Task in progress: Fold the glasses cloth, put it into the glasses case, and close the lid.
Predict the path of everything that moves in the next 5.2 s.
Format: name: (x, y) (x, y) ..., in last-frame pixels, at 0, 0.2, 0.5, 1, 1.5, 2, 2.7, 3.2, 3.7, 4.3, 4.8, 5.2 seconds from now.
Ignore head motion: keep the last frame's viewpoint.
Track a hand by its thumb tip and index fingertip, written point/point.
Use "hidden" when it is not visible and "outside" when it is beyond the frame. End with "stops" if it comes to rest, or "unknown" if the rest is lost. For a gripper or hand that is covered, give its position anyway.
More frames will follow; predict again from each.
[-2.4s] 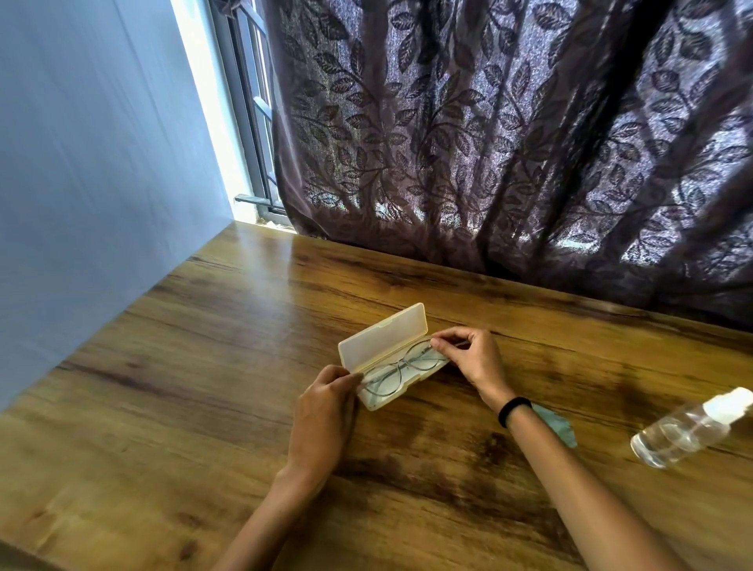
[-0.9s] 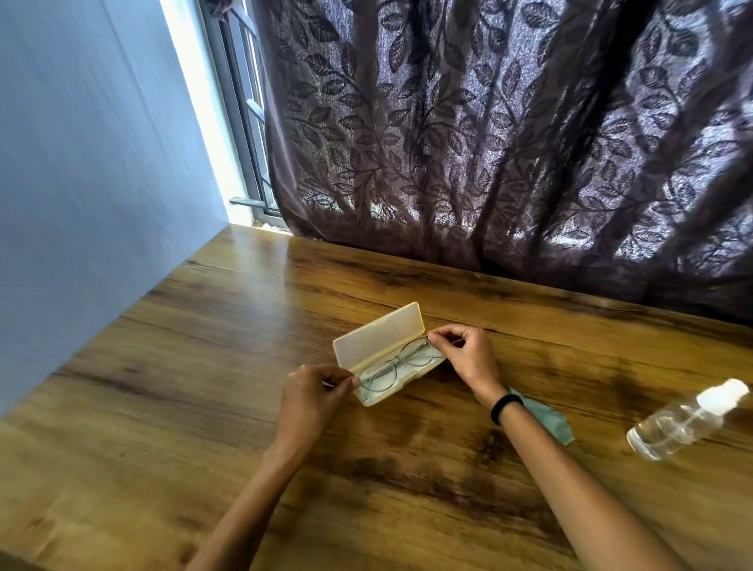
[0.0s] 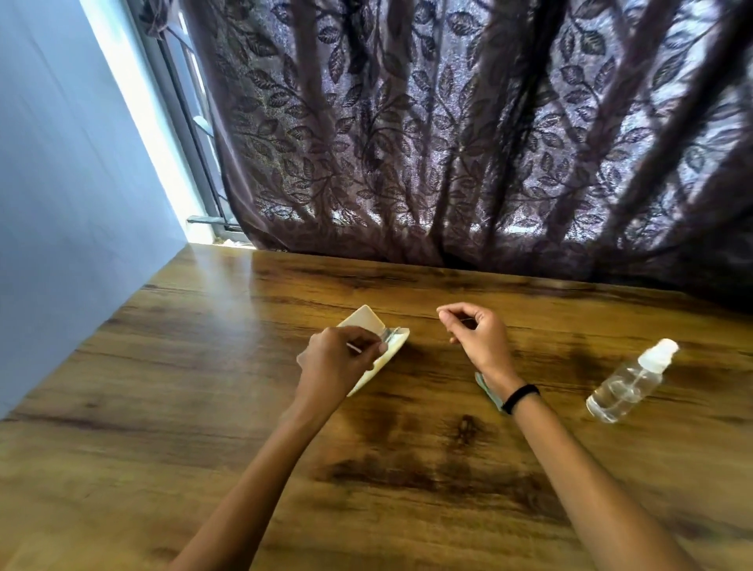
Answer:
light blue-green glasses cloth: (488, 390) (488, 390) (488, 390) (506, 390) (512, 364) (503, 340) (501, 345) (499, 374) (495, 404) (500, 409) (478, 407) (467, 391)
left hand: (385, 345)/(382, 336) (443, 352)/(441, 340) (476, 383)/(482, 365) (482, 378)/(487, 370) (492, 346)/(492, 343) (480, 322)/(481, 312) (471, 342)/(474, 323) (453, 363)/(459, 352) (442, 406)/(449, 398) (455, 426)/(463, 414) (443, 398)/(453, 366) (431, 407)/(448, 374)
right hand: (441, 312)/(437, 311) (493, 322)/(488, 320) (520, 372)/(520, 367) (492, 386)/(491, 383) (509, 340)/(507, 337) (503, 336)/(505, 318) (509, 335)/(511, 330) (522, 383)/(518, 374) (527, 436)/(523, 424) (534, 441)/(530, 433) (482, 391)/(464, 385) (456, 418)/(434, 396)

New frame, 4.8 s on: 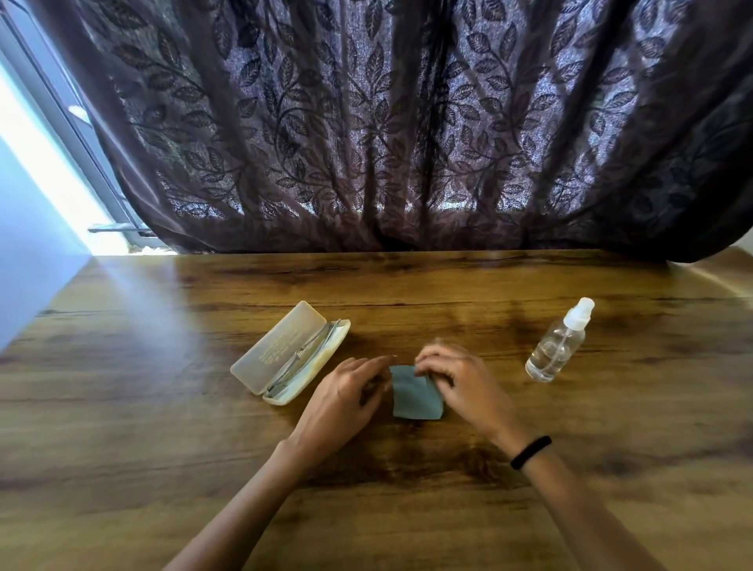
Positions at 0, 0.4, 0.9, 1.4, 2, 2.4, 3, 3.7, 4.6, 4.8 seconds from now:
light blue-green glasses cloth: (416, 393) (408, 378) (411, 388) (414, 389) (427, 397) (422, 392) (424, 382) (402, 379) (384, 351) (339, 334)
left hand: (389, 387)/(396, 353) (380, 397)/(393, 361) (410, 428)/(415, 394) (397, 403)/(404, 391) (415, 433)/(420, 397) (407, 409)/(412, 398) (407, 377)/(407, 373) (401, 371)/(391, 350) (382, 360)/(369, 338) (322, 332)/(322, 328)
right hand: (427, 373)/(409, 370) (405, 403)/(381, 385) (426, 415)/(420, 397) (438, 400)/(435, 399) (451, 415)/(441, 408) (439, 405)/(435, 403) (435, 376)/(432, 380) (409, 377)/(423, 368) (395, 345)/(402, 330) (348, 321)/(356, 305)

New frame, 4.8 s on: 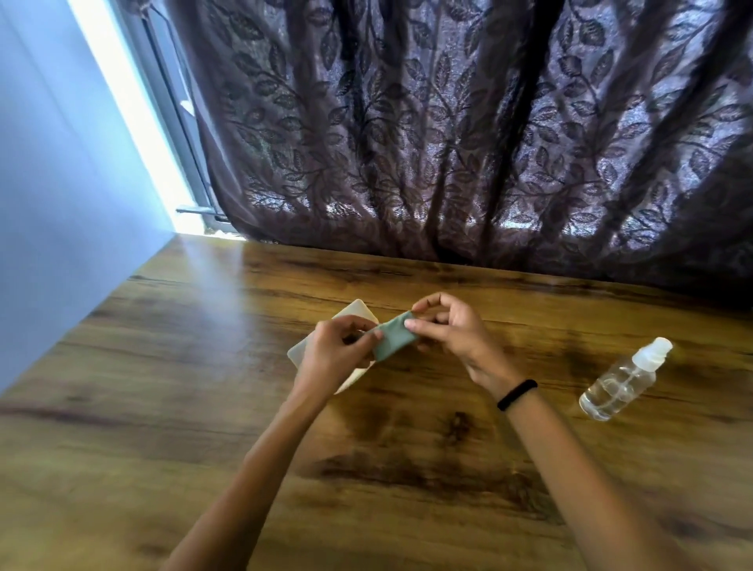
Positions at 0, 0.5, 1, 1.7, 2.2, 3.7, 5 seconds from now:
translucent plastic glasses case: (344, 344) (344, 344) (344, 344) (344, 344) (344, 344) (364, 358) (369, 359)
light blue-green glasses cloth: (394, 336) (347, 337) (357, 346) (364, 348) (358, 351) hidden hidden
left hand: (378, 332)/(378, 328) (328, 334)/(329, 335) (344, 345)/(345, 336) (355, 360)/(357, 357) (342, 345)/(291, 295) (357, 399)/(349, 360) (363, 384)/(359, 375)
right hand: (404, 324)/(414, 310) (351, 318)/(354, 314) (359, 327)/(365, 324) (365, 338)/(372, 331) (364, 336)/(370, 329) (378, 332)/(376, 327) (389, 346)/(385, 337)

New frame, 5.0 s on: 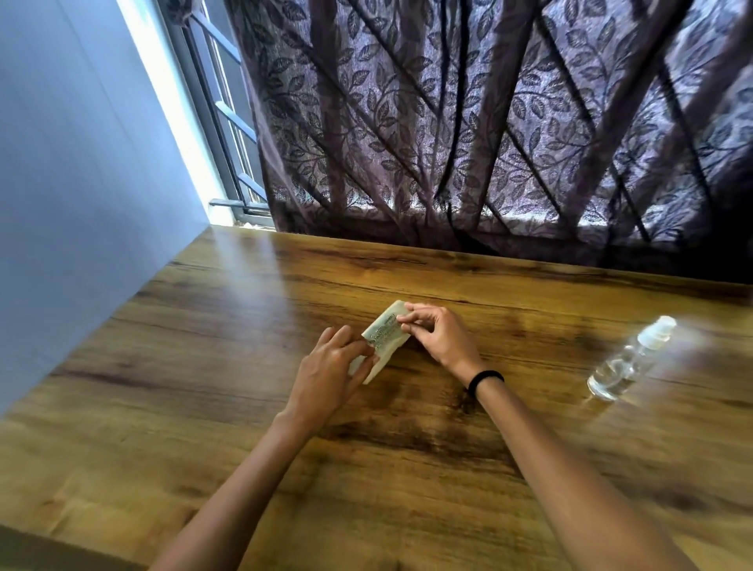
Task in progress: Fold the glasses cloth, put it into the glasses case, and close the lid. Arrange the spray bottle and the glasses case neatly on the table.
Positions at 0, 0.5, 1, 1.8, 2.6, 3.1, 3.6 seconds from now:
translucent plastic glasses case: (384, 339) (364, 341) (364, 341) (364, 341) (386, 349) (386, 328) (386, 327)
clear spray bottle with white nozzle: (629, 361) (629, 361) (631, 361) (509, 281) (423, 268) (415, 263) (414, 261)
left hand: (377, 358)/(373, 350) (459, 324)/(461, 313) (629, 371)/(626, 324) (468, 309)/(472, 281) (402, 320)/(391, 295) (399, 297)/(386, 278) (394, 283)/(381, 264)
right hand: (401, 325)/(398, 317) (504, 278)/(502, 265) (639, 329)/(669, 310) (483, 287)/(500, 276) (403, 275)/(420, 264) (393, 271)/(412, 260) (406, 269)/(424, 248)

